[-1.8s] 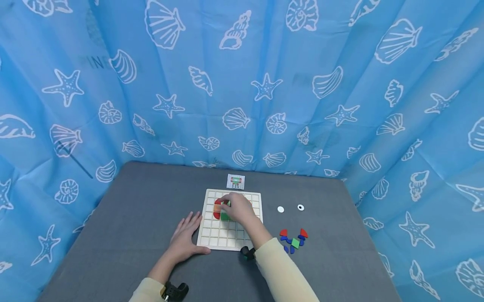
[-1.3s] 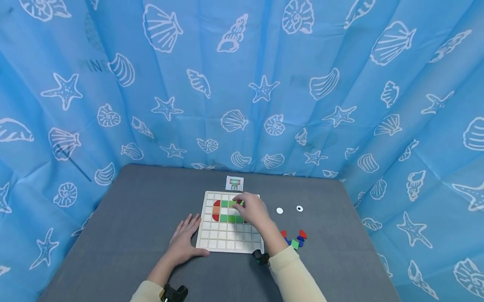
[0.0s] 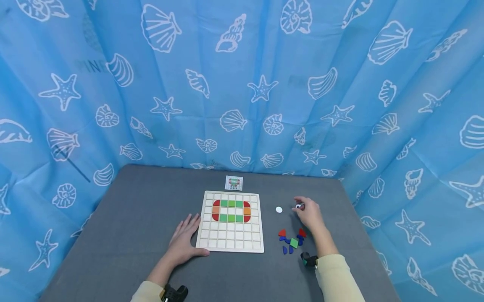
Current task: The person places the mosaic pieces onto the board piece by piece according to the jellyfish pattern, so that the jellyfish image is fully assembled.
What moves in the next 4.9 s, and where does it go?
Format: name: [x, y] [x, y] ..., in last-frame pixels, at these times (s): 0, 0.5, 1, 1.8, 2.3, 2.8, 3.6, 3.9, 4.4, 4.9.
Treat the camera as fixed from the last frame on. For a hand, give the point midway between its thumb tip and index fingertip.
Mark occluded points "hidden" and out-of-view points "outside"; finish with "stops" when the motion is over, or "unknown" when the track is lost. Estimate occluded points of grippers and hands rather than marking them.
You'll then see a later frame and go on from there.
white round eye piece: [299, 206] [297, 208] [291, 209] [260, 208] [246, 210] [239, 211] stops
right hand: [298, 205] [300, 208] [295, 209] [263, 209] [248, 209] [241, 212] [262, 206] [279, 208] [285, 210] [283, 214]

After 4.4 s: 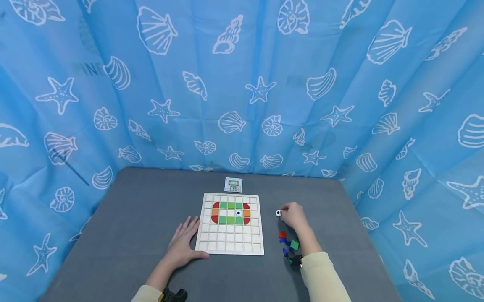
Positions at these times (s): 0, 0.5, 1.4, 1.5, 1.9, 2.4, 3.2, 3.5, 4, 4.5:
white round eye piece: [278, 213] [278, 214] [260, 206] [257, 207] [240, 209] [229, 210] [222, 212] stops
right hand: [285, 211] [282, 216] [263, 208] [260, 208] [244, 210] [232, 210] [227, 211] [235, 210] [255, 215] [276, 221]

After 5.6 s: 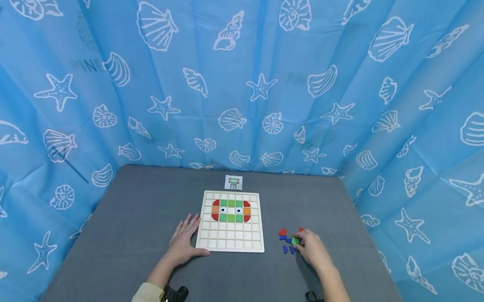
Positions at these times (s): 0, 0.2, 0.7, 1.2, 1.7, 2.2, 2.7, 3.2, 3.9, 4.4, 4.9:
green square tile: [295, 241] [294, 236] [275, 224] [245, 221] [230, 225] stops
right hand: [298, 242] [297, 238] [278, 225] [249, 222] [235, 226] [235, 226] [253, 222] [282, 226] [304, 228] [305, 233] [299, 225]

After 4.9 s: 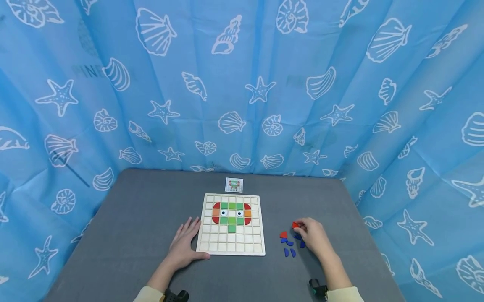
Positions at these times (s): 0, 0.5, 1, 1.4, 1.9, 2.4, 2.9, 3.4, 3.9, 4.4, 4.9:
red quarter-circle tile: [296, 225] [277, 219] [258, 218] [244, 226] [239, 228] stops
red quarter-circle tile: [284, 235] [284, 235] [284, 235] [284, 235] [284, 235] [283, 235] [283, 235] [284, 232] [279, 228] [260, 221] [245, 223]
right hand: [299, 227] [280, 221] [260, 220] [247, 228] [243, 231] [262, 228] [287, 234] [290, 234] [285, 230] [264, 222] [249, 224]

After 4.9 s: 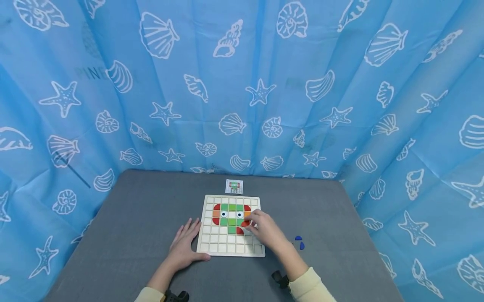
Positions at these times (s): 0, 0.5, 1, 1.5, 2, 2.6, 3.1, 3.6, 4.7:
red quarter-circle tile: [245, 224] [229, 226] [224, 229] stops
blue half-circle tile: [302, 246] [302, 246] [302, 246] [302, 246] [302, 246] [302, 246] [302, 246] [302, 244] [254, 232]
right hand: [249, 225] [233, 227] [228, 232] [226, 232] [234, 230] [278, 229] [302, 242] [305, 245] [257, 234]

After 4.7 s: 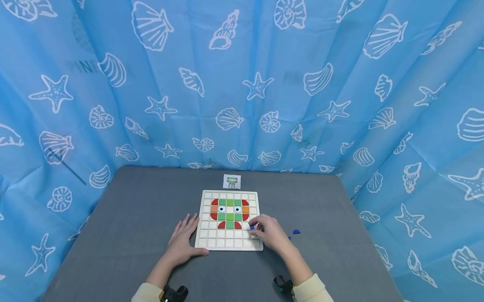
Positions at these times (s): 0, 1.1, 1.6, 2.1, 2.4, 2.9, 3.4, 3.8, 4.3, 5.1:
blue half-circle tile: [252, 227] [239, 233] stops
blue half-circle tile: [296, 232] [296, 232] [297, 232] [297, 233] [297, 234] [294, 231] [276, 225] [263, 223] [249, 231] [240, 241]
right hand: [255, 229] [243, 233] [271, 227] [297, 234] [300, 236] [296, 233] [279, 226] [265, 226] [252, 233] [242, 243]

